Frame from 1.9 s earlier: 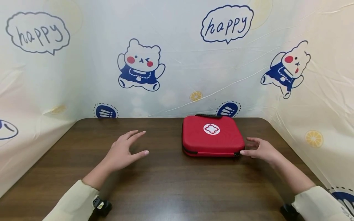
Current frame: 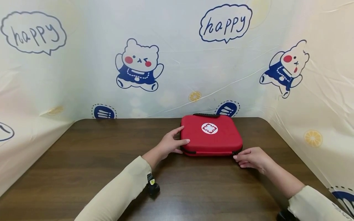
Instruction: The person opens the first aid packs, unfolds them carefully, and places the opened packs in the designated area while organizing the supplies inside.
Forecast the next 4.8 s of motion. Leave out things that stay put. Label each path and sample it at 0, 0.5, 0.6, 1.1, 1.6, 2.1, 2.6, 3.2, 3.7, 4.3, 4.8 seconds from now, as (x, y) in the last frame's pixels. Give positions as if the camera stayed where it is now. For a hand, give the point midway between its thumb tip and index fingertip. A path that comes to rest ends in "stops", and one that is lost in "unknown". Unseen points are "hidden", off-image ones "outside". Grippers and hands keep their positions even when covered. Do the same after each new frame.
red first aid case: (211, 135) (211, 135) (211, 134) (211, 134) (211, 134) (205, 138) (198, 141) (198, 138) (198, 139) stops
left hand: (182, 133) (182, 133) (182, 133) (181, 133) (181, 133) (173, 134) (161, 132) (171, 132) stops
right hand: (229, 159) (233, 159) (235, 159) (242, 152) (237, 142) (233, 146) (223, 161) (208, 167) (219, 164) (224, 163) (226, 160)

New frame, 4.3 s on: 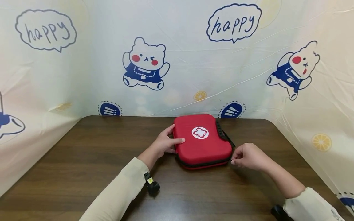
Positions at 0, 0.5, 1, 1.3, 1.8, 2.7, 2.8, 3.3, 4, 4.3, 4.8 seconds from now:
red first aid case: (202, 140) (202, 141) (202, 142) (202, 142) (203, 143) (203, 145) (203, 145) (201, 145) (196, 142) (193, 141) (191, 137)
left hand: (175, 132) (174, 132) (174, 132) (175, 133) (176, 133) (178, 133) (179, 134) (178, 141) (164, 132) (160, 128) (159, 127)
right hand: (229, 164) (231, 161) (230, 152) (228, 149) (227, 143) (227, 134) (227, 135) (227, 138) (226, 148) (222, 153) (213, 157)

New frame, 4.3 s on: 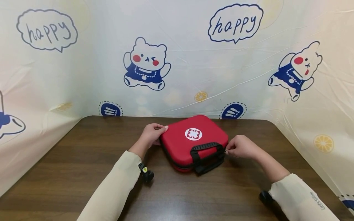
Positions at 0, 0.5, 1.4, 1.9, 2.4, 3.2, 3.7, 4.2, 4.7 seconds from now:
red first aid case: (194, 142) (192, 138) (192, 137) (192, 137) (193, 139) (194, 143) (194, 140) (188, 139) (184, 141)
left hand: (161, 128) (160, 128) (163, 130) (162, 130) (163, 131) (160, 135) (158, 135) (157, 126) (161, 128)
right hand: (223, 154) (214, 158) (219, 156) (222, 152) (223, 143) (225, 137) (225, 142) (217, 156) (209, 165)

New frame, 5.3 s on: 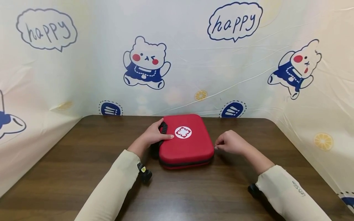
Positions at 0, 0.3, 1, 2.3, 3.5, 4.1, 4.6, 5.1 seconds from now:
red first aid case: (185, 140) (186, 139) (185, 139) (185, 139) (186, 137) (192, 137) (197, 136) (204, 138)
left hand: (163, 127) (162, 124) (155, 139) (158, 147) (159, 148) (159, 148) (158, 148) (151, 147)
right hand: (211, 149) (210, 145) (194, 149) (171, 154) (179, 136) (200, 124) (216, 119) (244, 126)

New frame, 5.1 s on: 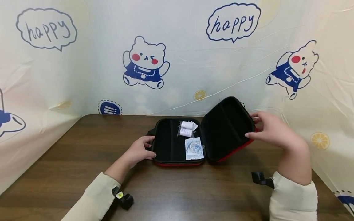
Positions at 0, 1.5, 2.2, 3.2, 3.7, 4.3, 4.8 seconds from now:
wrapped white bandage roll: (187, 125) (187, 125) (187, 125) (185, 123) (192, 121) (208, 121) (223, 123)
left hand: (150, 147) (146, 139) stops
right hand: (242, 125) (218, 130) (188, 118) (184, 124) (191, 122) (207, 122) (223, 122)

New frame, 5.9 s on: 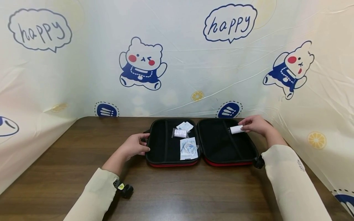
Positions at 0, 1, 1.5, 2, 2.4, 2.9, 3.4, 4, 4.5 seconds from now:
wrapped white bandage roll: (236, 130) (224, 129) (216, 130) (216, 130) (216, 130) (216, 130) hidden hidden hidden
right hand: (235, 127) (224, 128) (222, 128) (222, 125) (209, 123) (184, 123) (179, 128) (180, 132) (181, 129)

